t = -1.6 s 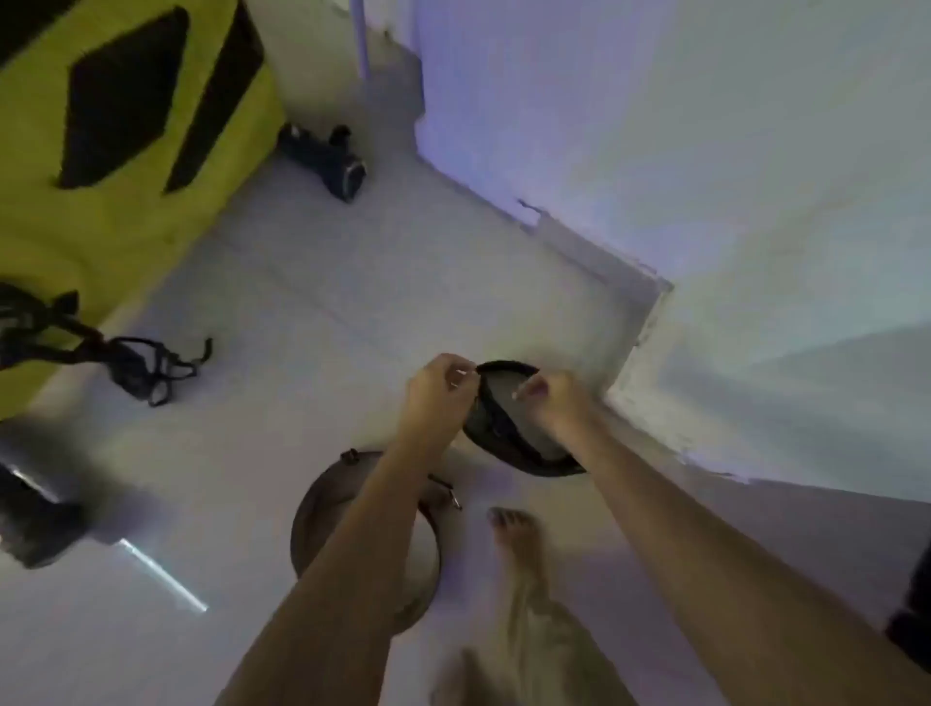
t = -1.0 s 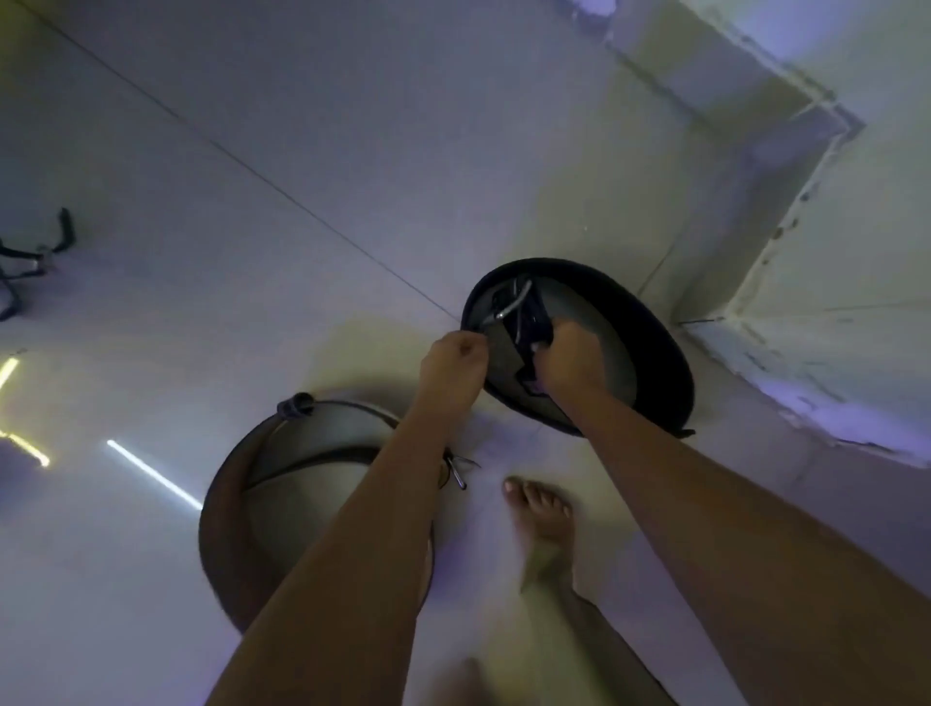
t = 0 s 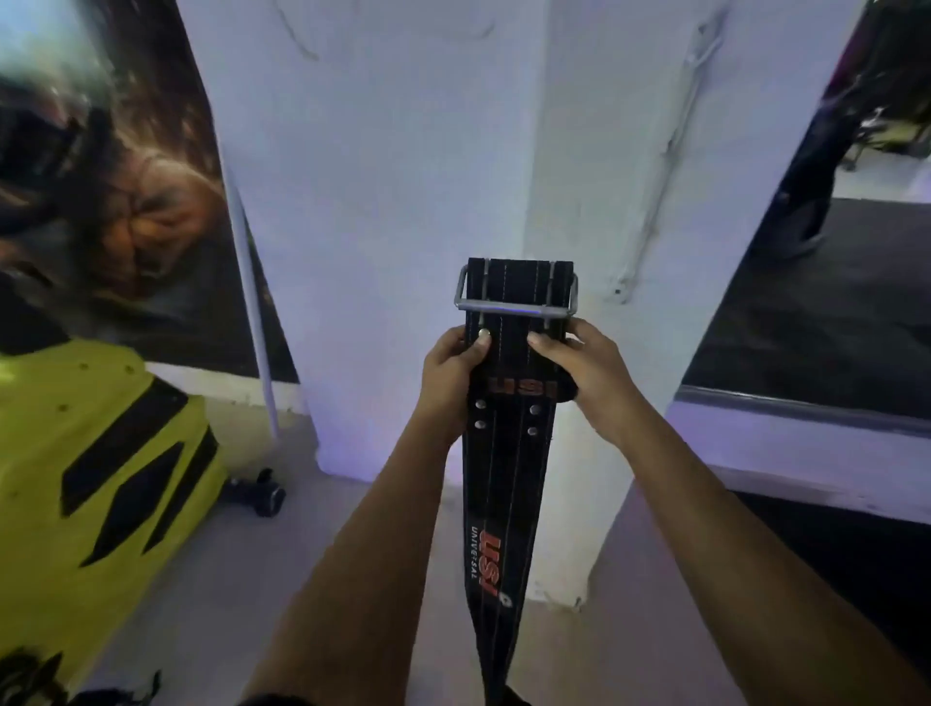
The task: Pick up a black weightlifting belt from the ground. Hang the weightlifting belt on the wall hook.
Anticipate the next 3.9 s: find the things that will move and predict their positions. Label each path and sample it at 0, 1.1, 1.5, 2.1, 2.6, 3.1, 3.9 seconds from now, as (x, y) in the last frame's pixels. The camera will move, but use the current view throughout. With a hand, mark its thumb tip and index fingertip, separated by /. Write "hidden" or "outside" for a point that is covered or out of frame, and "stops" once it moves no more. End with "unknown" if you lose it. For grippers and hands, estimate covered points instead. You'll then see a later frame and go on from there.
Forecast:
black USI weightlifting belt: (506, 488) (817, 207) (872, 181) (915, 92) (913, 90) (929, 109) outside
left hand: (489, 340)/(498, 337) outside (893, 33)/(886, 26) (874, 43)/outside (866, 50)/(853, 33) (804, 235)/(796, 202) (860, 205)/(847, 192)
right hand: (524, 344)/(530, 324) outside outside outside outside outside unknown

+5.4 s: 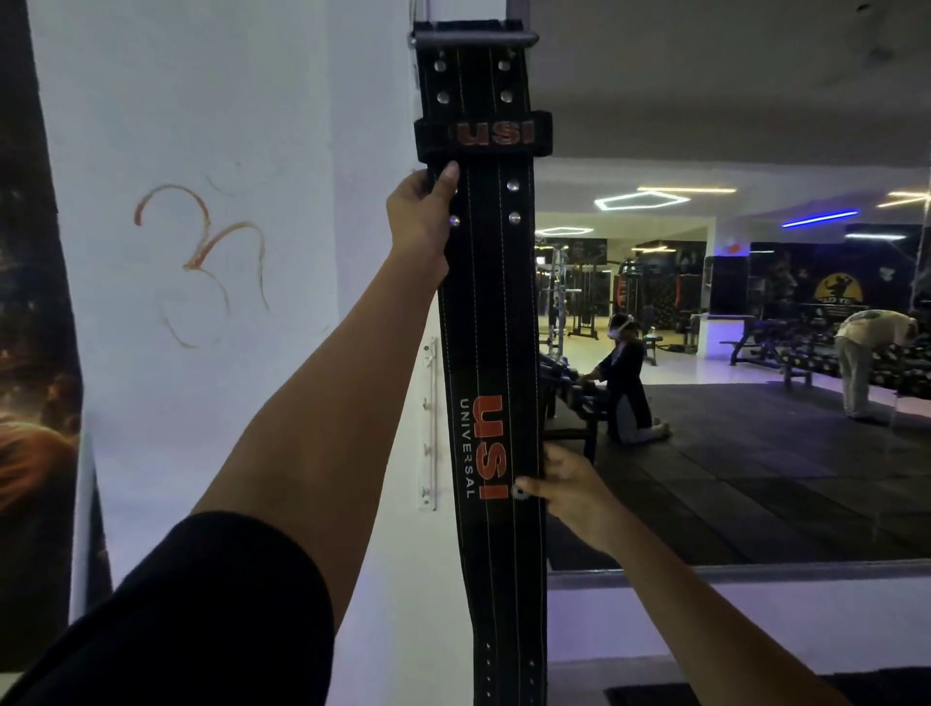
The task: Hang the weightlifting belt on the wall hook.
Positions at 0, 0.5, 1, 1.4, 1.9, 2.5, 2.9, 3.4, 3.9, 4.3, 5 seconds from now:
black USI weightlifting belt: (492, 396) (490, 406) (485, 419) (485, 438) (460, 448) (465, 469) (470, 461) (461, 403) (441, 349) (446, 352) (444, 396)
left hand: (456, 171)/(462, 178) (452, 183)/(456, 186) (455, 199)/(460, 201) (462, 220)/(466, 219) (436, 232)/(439, 229) (387, 150)/(367, 124) (366, 115)/(371, 144) (379, 116)/(385, 136) (398, 108)/(402, 131) (392, 125)/(399, 147) (400, 216)/(390, 212)
right hand: (517, 487)/(513, 459) (519, 472)/(515, 447) (509, 454)/(509, 433) (509, 330)/(507, 316) (467, 171)/(479, 194) (460, 190)/(462, 193) (438, 207)/(443, 207) (462, 177)/(468, 156) (452, 121)/(449, 128) (446, 135)/(442, 144) (442, 209)/(452, 215)

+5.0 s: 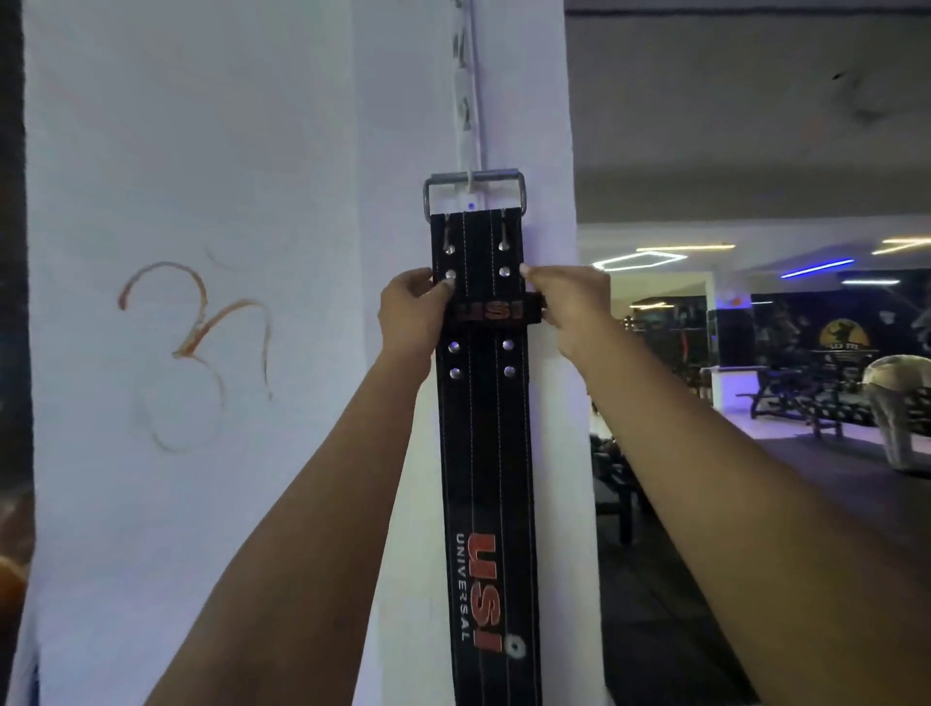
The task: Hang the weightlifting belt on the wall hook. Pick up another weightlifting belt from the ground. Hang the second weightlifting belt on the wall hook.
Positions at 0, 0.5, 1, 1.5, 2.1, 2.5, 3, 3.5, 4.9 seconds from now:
black USI weightlifting belt: (490, 502) (499, 607) stops
left hand: (456, 281)/(437, 277) (445, 558)/(442, 537) outside unknown
right hand: (512, 268)/(531, 275) (527, 533)/(529, 527) outside unknown

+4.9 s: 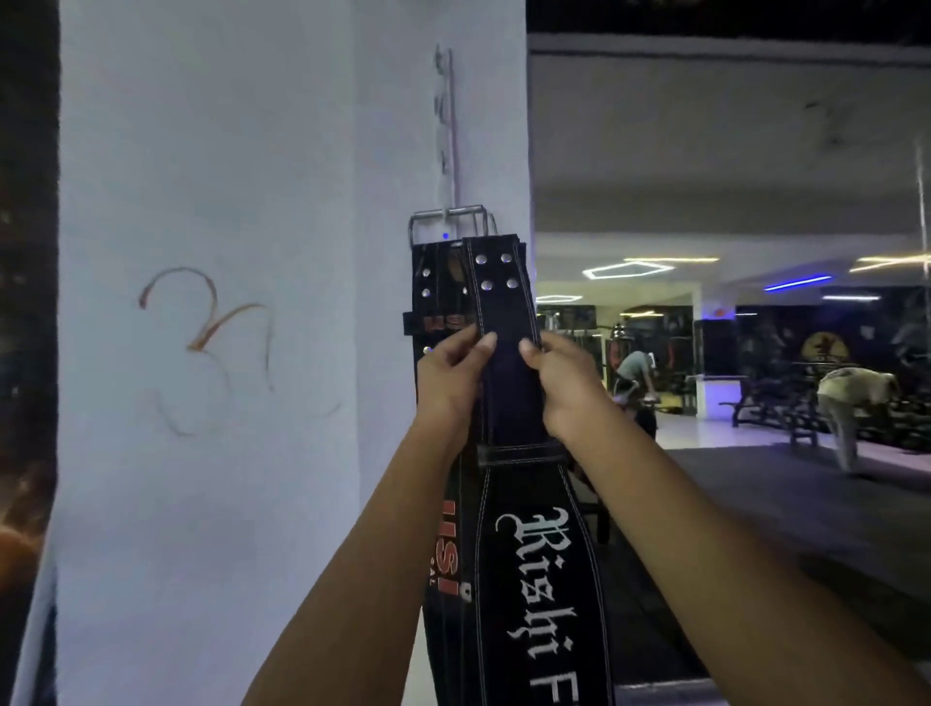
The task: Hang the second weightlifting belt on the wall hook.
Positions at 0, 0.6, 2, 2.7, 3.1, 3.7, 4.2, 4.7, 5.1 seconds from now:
Rishi Fitness belt with brown lining: (535, 546) (498, 516) (509, 488) (519, 530) (524, 521) (530, 540) (527, 531) (526, 507) (528, 513)
left hand: (492, 339)/(492, 327) (489, 411)/(494, 395) (494, 488)/(501, 466) (491, 271)/(506, 278) (495, 245)/(506, 243) (511, 272)/(520, 269) (503, 264)/(513, 260) (498, 241)/(505, 237) (489, 247)/(498, 240)
right hand: (516, 347)/(507, 337) (513, 287)/(510, 279) (520, 277)/(524, 252) (506, 315)/(504, 292) (520, 319)/(514, 331) (534, 300)/(528, 316) (535, 427)/(534, 389) (538, 451)/(531, 431) (544, 474)/(540, 451)

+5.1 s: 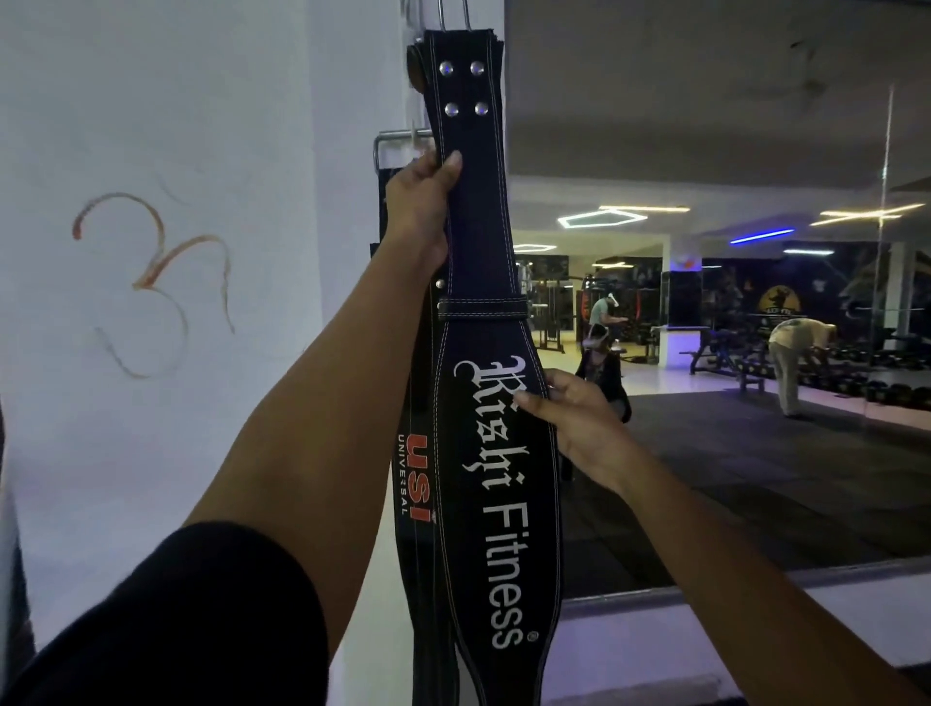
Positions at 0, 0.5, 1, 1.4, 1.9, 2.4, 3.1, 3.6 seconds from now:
Rishi Fitness belt with brown lining: (498, 444) (492, 441) (484, 454) (479, 462) (456, 450) (442, 433) (435, 350) (428, 310)
left hand: (461, 166)/(471, 160) (454, 169)/(463, 163) (456, 178)/(466, 172) (463, 207)/(466, 192) (421, 156)/(426, 178) (410, 155)/(417, 163) (394, 93)/(398, 108) (391, 83)/(382, 90)
right hand: (514, 402)/(511, 380) (515, 366)/(513, 341) (487, 222)/(472, 221) (475, 154)/(474, 155) (455, 180)/(445, 188) (455, 145)/(442, 167) (437, 97)/(433, 115) (432, 82)/(438, 79)

